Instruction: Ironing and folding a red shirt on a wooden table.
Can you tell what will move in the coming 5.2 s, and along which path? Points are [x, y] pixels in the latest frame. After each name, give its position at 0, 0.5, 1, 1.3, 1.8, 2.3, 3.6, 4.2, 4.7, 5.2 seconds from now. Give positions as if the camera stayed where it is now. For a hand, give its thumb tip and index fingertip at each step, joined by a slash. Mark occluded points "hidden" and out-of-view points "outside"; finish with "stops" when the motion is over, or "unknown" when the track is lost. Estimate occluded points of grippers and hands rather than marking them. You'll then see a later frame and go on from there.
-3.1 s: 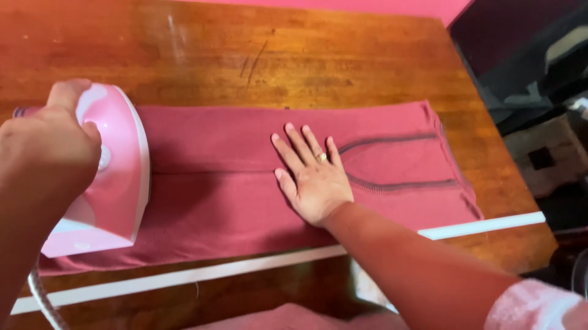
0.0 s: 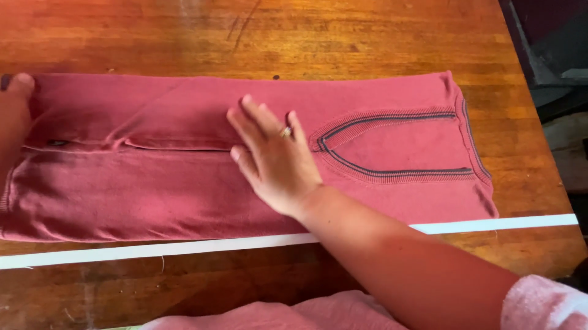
red V-neck shirt: [234, 160] [244, 161] [213, 156] [213, 159] [233, 160] [238, 164] [309, 152] [322, 148] [343, 122] [340, 134]
right hand: [235, 152]/[233, 109] [267, 132]/[272, 89] [212, 149]/[210, 99] [210, 177]/[202, 134] [183, 166]/[186, 134] [244, 101]/[208, 111] [266, 111]/[252, 108] [307, 94]/[285, 97] [449, 61]/[417, 64] [434, 107]/[412, 98]

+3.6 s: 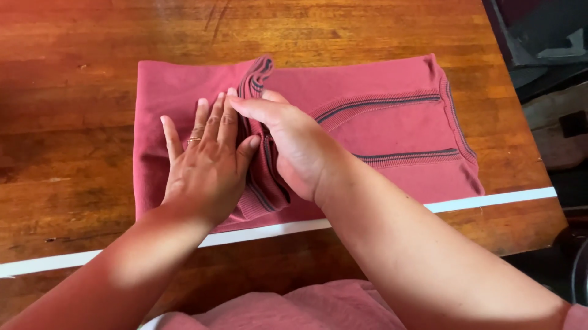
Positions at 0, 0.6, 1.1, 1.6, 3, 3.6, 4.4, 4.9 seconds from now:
red V-neck shirt: [289, 138] [305, 132] [340, 100] [339, 115] [198, 52] [207, 106] [196, 109] [196, 92]
left hand: [256, 139]/[228, 96] [284, 127]/[256, 82] [393, 91]/[375, 45] [416, 112]/[406, 69] [159, 115]/[124, 94] [134, 163]/[112, 144] [130, 58]/[126, 66] [146, 20]/[119, 7]
right hand: [241, 95]/[226, 94] [281, 75]/[259, 80] [425, 39]/[394, 43] [414, 89]/[393, 81] [260, 124]/[283, 75] [294, 174]/[300, 177] [254, 49]/[263, 40] [259, 35]/[259, 20]

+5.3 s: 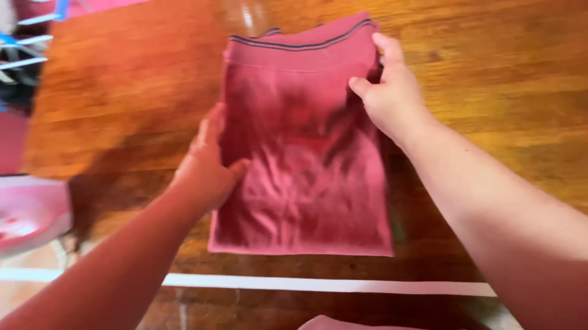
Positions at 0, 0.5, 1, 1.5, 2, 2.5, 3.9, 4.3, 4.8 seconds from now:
red V-neck shirt: [301, 142] [290, 149] [288, 162] [310, 152] stops
pink and white iron: [28, 213] [28, 213] [28, 213] [28, 213] [28, 213] outside [298, 166] [318, 197] [301, 225]
left hand: [247, 161]/[217, 101] [233, 208]/[226, 155] [224, 220]/[204, 165] [266, 234]/[248, 184] outside outside [317, 121]/[301, 81] [333, 164]/[323, 108] [302, 191]/[299, 137]
right hand: [352, 83]/[375, 33] [338, 123]/[337, 78] [368, 220]/[377, 149] [307, 220]/[308, 171] [188, 218]/[176, 171] [170, 217]/[166, 175] [384, 217]/[392, 168] [388, 217]/[398, 167] [388, 219]/[397, 170]

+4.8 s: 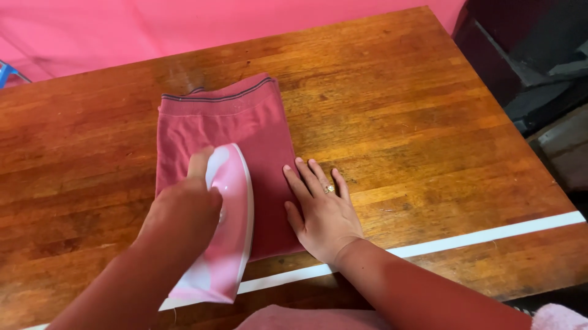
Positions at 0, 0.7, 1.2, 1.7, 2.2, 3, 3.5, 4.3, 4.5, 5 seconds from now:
pink and white iron: [221, 225] [201, 210] [202, 186] [164, 183] [182, 188] [153, 222] [165, 235] [217, 159] [237, 193] [253, 180]
left hand: [215, 192]/[209, 153] [197, 192]/[178, 138] [194, 157]/[182, 114] [149, 157]/[128, 121] [172, 163]/[154, 123] [140, 197]/[120, 157] [153, 210]/[136, 171] [212, 135]/[198, 95] [235, 166]/[223, 122] [252, 154]/[246, 110]
right hand: [289, 206]/[289, 167] [289, 207]/[286, 170] [288, 207]/[285, 171] [288, 205]/[286, 170] [288, 205]/[285, 169] [290, 207]/[288, 172] [292, 208]/[290, 173] [302, 220]/[296, 177] stops

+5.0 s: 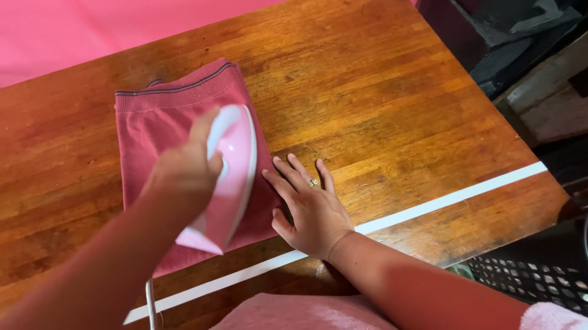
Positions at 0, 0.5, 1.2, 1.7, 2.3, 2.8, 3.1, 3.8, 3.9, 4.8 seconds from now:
pink and white iron: [223, 179] [227, 154] [235, 196] [239, 215] [226, 224] [193, 183] [184, 138] [160, 186] [159, 180] [137, 183]
left hand: [218, 152]/[207, 107] [224, 128]/[220, 86] [234, 173]/[229, 128] [238, 196]/[237, 150] [220, 205]/[220, 160] [189, 152]/[175, 108] [172, 110]/[157, 70] [147, 152]/[131, 112] [145, 149]/[126, 110] [119, 154]/[90, 118]
right hand: [277, 214]/[268, 172] [277, 211]/[277, 185] [279, 199]/[276, 162] [274, 201]/[278, 162] [272, 208]/[273, 163] [281, 212]/[256, 188] [282, 208]/[259, 184] [282, 210]/[262, 187] stops

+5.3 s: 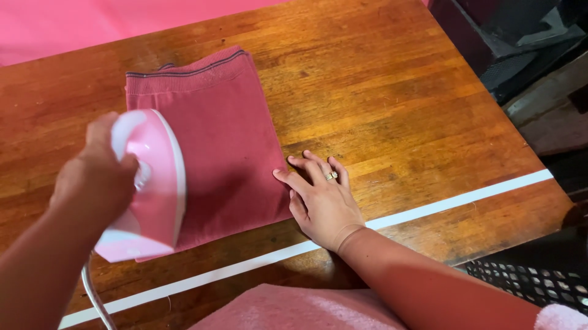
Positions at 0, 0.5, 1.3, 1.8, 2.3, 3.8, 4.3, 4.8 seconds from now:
red V-neck shirt: [204, 148] [204, 148] [204, 148] [204, 148] [204, 148] [191, 152] [195, 157] [195, 149]
pink and white iron: [144, 186] [133, 229] [10, 238] outside outside outside stops
left hand: [133, 157]/[108, 119] [123, 204]/[102, 162] outside outside outside [145, 207]/[173, 174] [126, 225]/[159, 183] [134, 194]/[136, 188]
right hand: [294, 197]/[278, 175] [295, 198]/[279, 176] [159, 236]/[140, 189] [110, 254]/[95, 211] [103, 261]/[86, 217] [282, 175]/[241, 156] [292, 193]/[243, 163] [263, 173]/[254, 163]

